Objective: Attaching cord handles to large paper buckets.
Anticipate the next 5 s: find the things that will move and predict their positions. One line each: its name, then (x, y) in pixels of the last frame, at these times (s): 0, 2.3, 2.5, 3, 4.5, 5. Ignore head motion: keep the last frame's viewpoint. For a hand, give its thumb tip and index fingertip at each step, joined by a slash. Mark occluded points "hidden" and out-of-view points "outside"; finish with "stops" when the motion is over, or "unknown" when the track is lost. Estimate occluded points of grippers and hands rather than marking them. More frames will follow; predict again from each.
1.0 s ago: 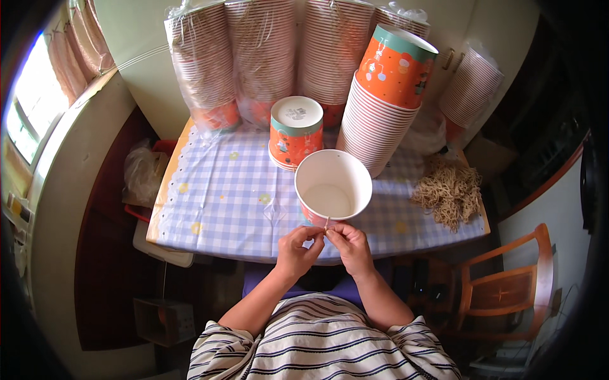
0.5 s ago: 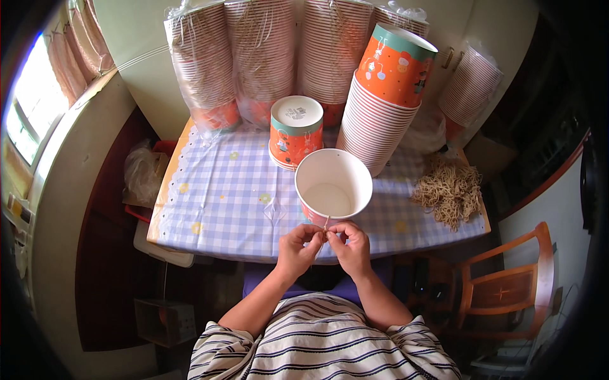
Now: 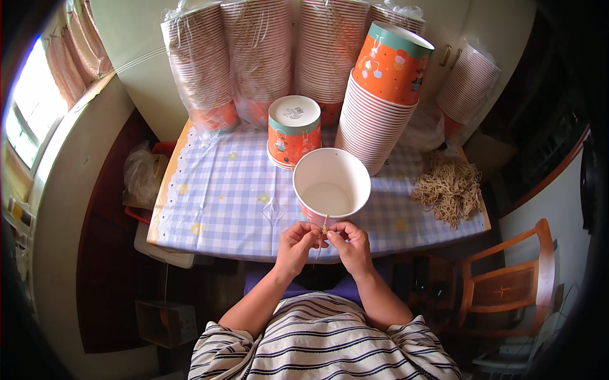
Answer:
left hand: (315, 230)/(319, 231) (319, 241)/(321, 233) (320, 245)/(323, 231) (321, 244)/(326, 227) (315, 234)/(316, 234) (317, 233)/(315, 237)
right hand: (329, 233)/(328, 233) (332, 241)/(335, 239) (333, 243)/(337, 241) (328, 252)/(332, 251) (324, 232)/(327, 227) (325, 230)/(321, 229)

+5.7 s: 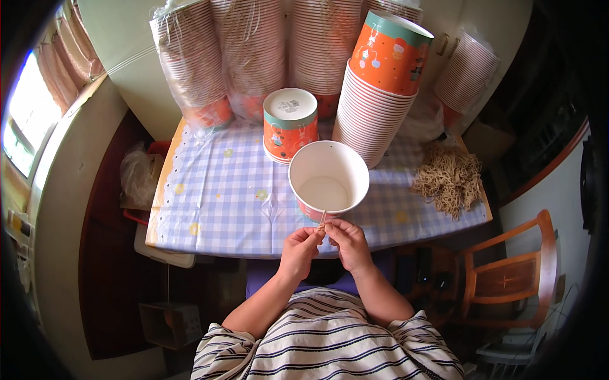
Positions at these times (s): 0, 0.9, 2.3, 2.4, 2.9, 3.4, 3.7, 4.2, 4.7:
left hand: (319, 230)/(318, 234) (322, 231)/(318, 225) (320, 235)/(318, 227) (318, 234)/(318, 228) (313, 232)/(314, 229) (312, 230)/(313, 225) (321, 231)/(318, 221) (315, 229)/(314, 228) (315, 230)/(313, 228)

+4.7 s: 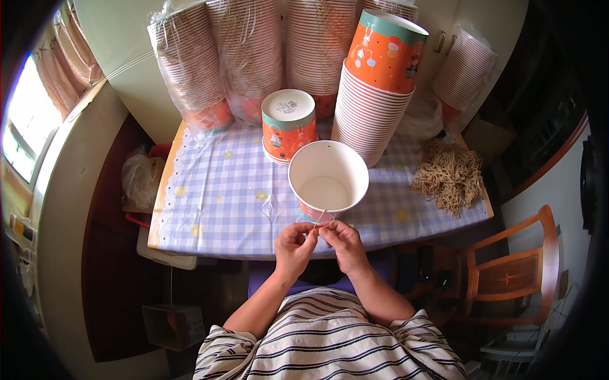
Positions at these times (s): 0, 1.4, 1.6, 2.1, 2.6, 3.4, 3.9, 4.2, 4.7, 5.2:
tan cord handle: (319, 224) (320, 225) (321, 225) (322, 230) (320, 229) (327, 245) (327, 225) (325, 220) (326, 214) (327, 216)
left hand: (315, 229)/(313, 228) (315, 231)/(316, 232) (316, 233)/(317, 235) (317, 244)/(319, 243) (317, 244)/(318, 244) (324, 266)/(324, 262) (319, 262)/(317, 254) (314, 222)/(321, 208) (321, 214)/(333, 201) (323, 219)/(337, 202)
right hand: (324, 229)/(320, 227) (327, 223)/(324, 225) (326, 223)/(324, 224) (324, 233)/(321, 234) (319, 238)/(318, 237) (327, 217)/(327, 217) (327, 217)/(327, 217) (326, 225)/(325, 223) (327, 218)/(322, 220) (325, 218)/(319, 224)

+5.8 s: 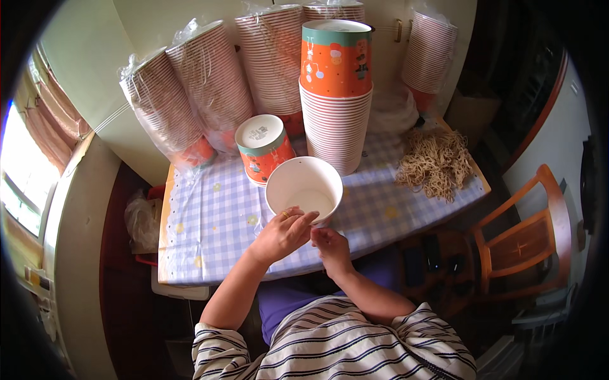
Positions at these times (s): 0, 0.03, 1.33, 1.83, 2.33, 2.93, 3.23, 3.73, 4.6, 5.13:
orange paper bucket: (304, 191) (304, 191) (317, 197) (309, 199) stops
tan cord handle: (313, 227) (313, 227) (304, 268) (337, 242) (321, 263) (342, 247) (341, 246) (341, 245) (301, 238) (293, 177)
left hand: (309, 232)/(317, 213) (309, 231)/(317, 212) (277, 278)/(283, 284) (321, 262)/(328, 272) (304, 266)/(319, 274) (313, 274)/(321, 278) (309, 273)/(316, 276) (311, 273)/(316, 275) (292, 243)/(296, 239) (290, 187)/(285, 178)
right hand: (314, 230)/(310, 236) (314, 231)/(310, 235) (364, 212)/(363, 213) (309, 282)/(304, 256) (326, 259)/(326, 258) (319, 282)/(306, 263) (320, 272)/(317, 267) (321, 272)/(319, 268) (310, 240)/(312, 235) (303, 178)/(304, 179)

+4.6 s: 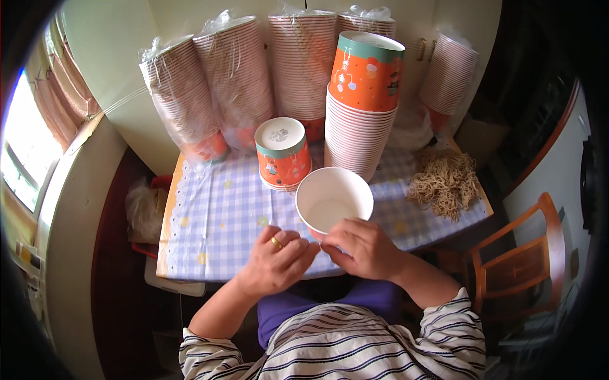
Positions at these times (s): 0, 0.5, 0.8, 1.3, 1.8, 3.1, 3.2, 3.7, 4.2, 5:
orange paper bucket: (334, 201) (334, 201) (334, 201) (334, 201) (334, 201) (333, 212) (331, 212) (333, 206) (331, 215) (332, 220)
tan cord handle: (320, 245) (309, 183) (307, 193) (303, 191) (303, 191) (321, 242) (320, 242) (301, 248) (307, 247) (308, 256)
left hand: (309, 249)/(316, 246) (306, 192)/(300, 183) (297, 195)/(302, 201) (297, 193)/(299, 191) (302, 196)/(305, 192) (294, 256)/(298, 257) (294, 252)/(298, 254) (304, 251)/(307, 245) (297, 253)/(299, 251) (300, 263)/(296, 262)
right hand: (328, 248)/(332, 243) (319, 185)/(320, 186) (314, 195)/(316, 196) (313, 192)/(316, 195) (309, 192)/(308, 194) (338, 240)/(331, 232) (332, 243)/(325, 238) (305, 246)/(299, 241) (323, 251)/(323, 247) (320, 271)/(322, 270)

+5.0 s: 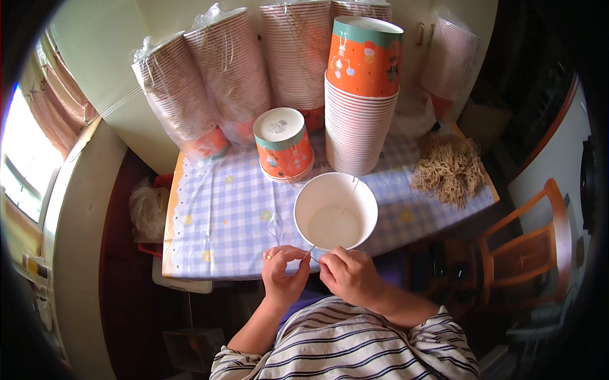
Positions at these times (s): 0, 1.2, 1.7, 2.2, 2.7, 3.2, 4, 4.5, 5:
orange paper bucket: (335, 212) (310, 207) (318, 204) stops
tan cord handle: (312, 250) (301, 226) (315, 223) (314, 223) (309, 223) stops
left hand: (304, 257)/(301, 256) (309, 260)/(302, 257) (311, 262)/(311, 256) (312, 260)/(310, 256) (306, 256)/(309, 254) (316, 256)/(315, 248) (313, 256)/(311, 254) stops
right hand: (325, 265)/(327, 263) (320, 254)/(314, 252) (322, 252)/(317, 253) (324, 249)/(317, 251) (325, 247)/(320, 246) (323, 249)/(321, 248) (323, 251)/(319, 251) (322, 252)/(319, 253) (323, 249)/(324, 248)

